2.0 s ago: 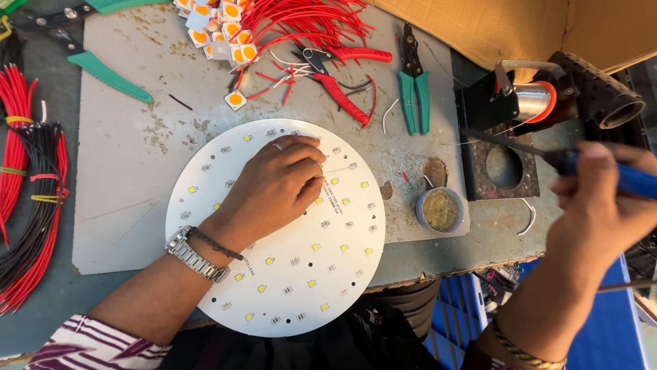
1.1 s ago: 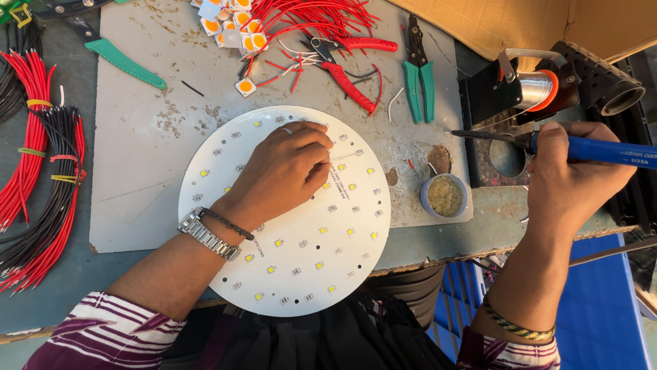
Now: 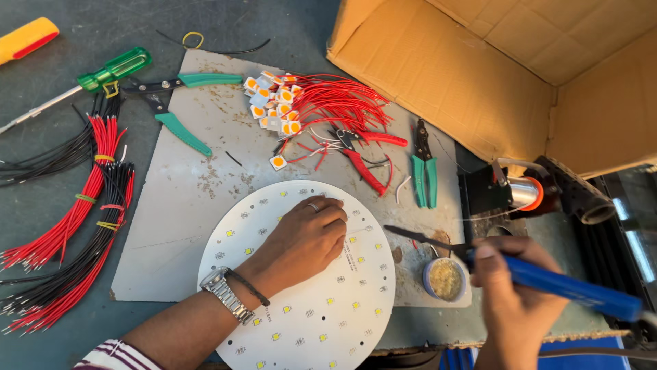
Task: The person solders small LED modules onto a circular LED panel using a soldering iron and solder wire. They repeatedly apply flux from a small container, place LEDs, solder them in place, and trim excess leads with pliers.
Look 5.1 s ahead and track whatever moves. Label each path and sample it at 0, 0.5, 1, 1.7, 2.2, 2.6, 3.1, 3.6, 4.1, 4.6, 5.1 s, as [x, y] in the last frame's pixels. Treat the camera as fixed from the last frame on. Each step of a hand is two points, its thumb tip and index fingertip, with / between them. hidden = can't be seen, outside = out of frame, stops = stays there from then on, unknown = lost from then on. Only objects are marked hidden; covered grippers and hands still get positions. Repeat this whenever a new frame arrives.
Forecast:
blue-handled soldering iron: [508, 267] [471, 257] [460, 260] [470, 257] [463, 256] [472, 258] [542, 264] outside [614, 249] [607, 242] [607, 242]
red-handled cutting pliers: [361, 150] [361, 150] [361, 150] [361, 150] [361, 150] [361, 150] [361, 150] [361, 150] [361, 150] [361, 154] [422, 133]
right hand: [487, 247]/[487, 247] [443, 237]/[450, 238] [436, 244]/[440, 240] [445, 239]/[449, 235] [437, 239]/[442, 235] [446, 241]/[451, 237] [530, 250]/[528, 254] outside [610, 249]/[595, 252] [348, 181]/[355, 110] [433, 111]/[402, 120]

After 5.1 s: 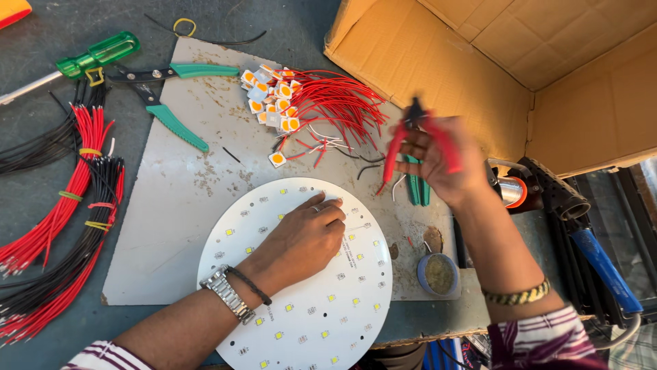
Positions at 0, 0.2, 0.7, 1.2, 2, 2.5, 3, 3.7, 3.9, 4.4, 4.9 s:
red-handled cutting pliers: [420, 134] [457, 129] [437, 180] [400, 228] [398, 225] [395, 158] [389, 155] stops
small blue flux container: [438, 274] [438, 274] [438, 274] [438, 274] [438, 274] [438, 274] [438, 274] [437, 309] [432, 322] [419, 322] [413, 324]
short thin silver wire: [352, 228] [352, 228] [355, 227] [360, 226] hidden hidden hidden [417, 323] [410, 325] [405, 348] [398, 348]
left hand: [338, 236]/[335, 233] [335, 238]/[333, 234] [340, 238]/[340, 229] [342, 235]/[347, 220] [341, 234]/[345, 224] [341, 232]/[337, 227] [338, 227]/[337, 222] [403, 337]/[395, 341] [398, 345]/[389, 350] [385, 361]/[383, 362] [389, 365]/[380, 367]
right hand: [434, 113]/[401, 120] [536, 132]/[456, 106] [436, 217]/[418, 172] [423, 239]/[385, 211] [427, 231]/[387, 211] [385, 181]/[385, 138] [450, 305]/[493, 223] [408, 316]/[505, 310] [403, 327]/[513, 343] [394, 330]/[500, 343] [389, 330]/[493, 349]

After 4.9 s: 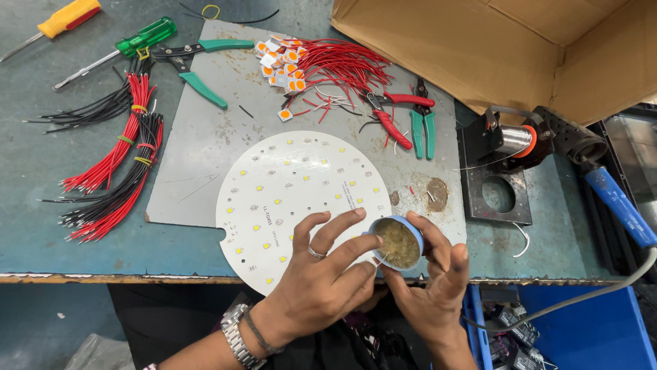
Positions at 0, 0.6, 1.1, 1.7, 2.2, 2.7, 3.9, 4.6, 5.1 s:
small blue flux container: [396, 243] [391, 245] [395, 243] [398, 243] [403, 246] [404, 248] [447, 226] stops
short thin silver wire: [380, 261] [392, 272] [379, 257] [368, 257] [368, 260] [363, 264] [175, 232] [265, 207] [302, 189]
left hand: [372, 276]/[362, 275] [383, 284]/[375, 282] [368, 272]/[367, 265] [355, 266]/[350, 264] [356, 267]/[353, 269] [357, 268]/[354, 275] [165, 246]/[162, 241] [248, 219]/[244, 211] [282, 200]/[278, 192]
right hand: [383, 260]/[459, 249] [380, 264]/[456, 252] [383, 263]/[474, 232] [386, 264]/[480, 231] [388, 268]/[491, 229] [390, 270]/[493, 229] [436, 240]/[501, 202] [536, 246]/[592, 244] [546, 234]/[584, 230]

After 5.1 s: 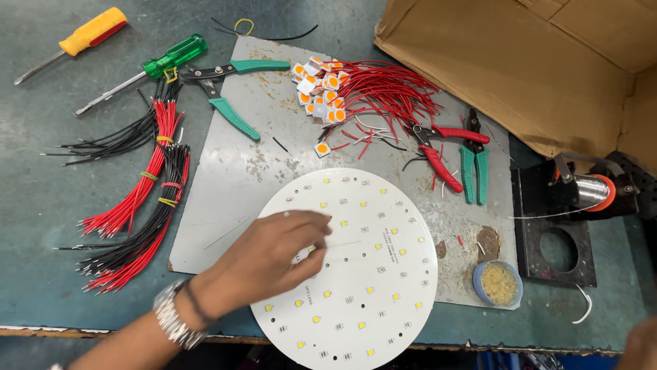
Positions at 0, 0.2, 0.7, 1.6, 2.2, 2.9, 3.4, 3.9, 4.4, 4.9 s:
blue-handled soldering iron: hidden hidden [580, 319] [466, 273] [455, 265] [463, 269] [454, 268] [458, 269] [595, 307] [457, 267]
short thin silver wire: [342, 244] [349, 231] stops
left hand: [319, 256]/[315, 246] [332, 238]/[328, 231] [335, 235]/[334, 229] [330, 250]/[329, 241] stops
right hand: [609, 295]/[655, 294] [606, 302]/[642, 300] [557, 313]/[570, 300] [462, 261]/[472, 260] [449, 255]/[462, 252] [458, 255]/[472, 258] [446, 256]/[461, 255] [455, 251]/[469, 249] [570, 275]/[553, 306] [451, 254]/[459, 252]

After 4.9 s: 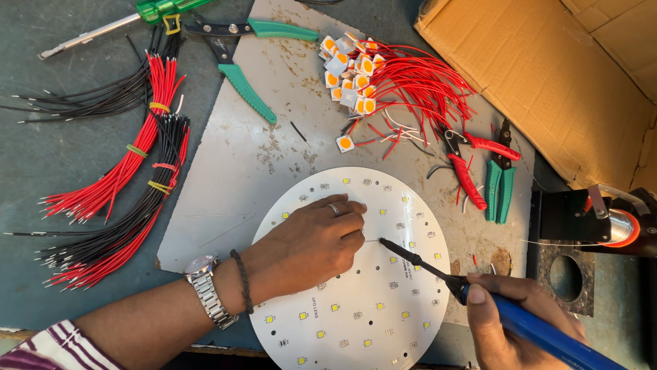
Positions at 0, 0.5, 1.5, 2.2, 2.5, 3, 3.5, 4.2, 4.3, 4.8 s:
blue-handled soldering iron: [491, 303] [495, 309] outside outside stops
red-handled cutting pliers: [470, 156] [470, 156] [470, 156] [470, 156] [470, 156] [481, 162] [445, 249] [425, 250] stops
left hand: [342, 256]/[342, 247] [342, 256]/[343, 246] [345, 258]/[343, 252] [348, 254]/[344, 250] [343, 253]/[337, 251] [342, 255]/[337, 254] [341, 257]/[341, 247] [352, 257]/[356, 240] stops
right hand: [477, 282]/[483, 279] [483, 290]/[491, 287] outside [623, 300]/[629, 274] [460, 197]/[493, 128] [478, 200]/[505, 135] [453, 284]/[432, 224] [439, 279]/[409, 228] [440, 274]/[411, 227] [448, 258]/[411, 228]

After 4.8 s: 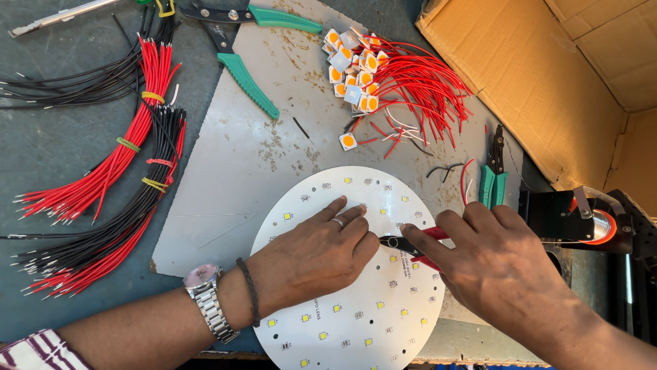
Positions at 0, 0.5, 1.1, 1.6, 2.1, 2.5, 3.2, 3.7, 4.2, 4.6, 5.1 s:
red-handled cutting pliers: [424, 248] [454, 165] [451, 153] stops
small blue flux container: [497, 303] [497, 303] [497, 303] [496, 308] [453, 359] [453, 356] [455, 357] [450, 360] [447, 363] [462, 358] [486, 303]
short thin silver wire: hidden [371, 243] hidden hidden hidden outside [410, 362] [417, 360] [420, 362] [409, 355] hidden
left hand: [355, 258]/[357, 244] [338, 254]/[343, 247] [353, 250]/[353, 241] [391, 348]/[387, 349] outside outside [397, 365]/[389, 366] [401, 365]/outside [399, 360]/outside [390, 353]/[385, 364] [308, 339]/[306, 337]
right hand: [448, 257]/[412, 227] [438, 184]/[452, 135] [479, 335]/[536, 263] [466, 314]/[553, 297] [421, 363]/[524, 369] [419, 364]/outside [424, 368]/[560, 361] outside/[553, 366] outside/[550, 369] outside/[565, 365] [458, 313]/[556, 306]

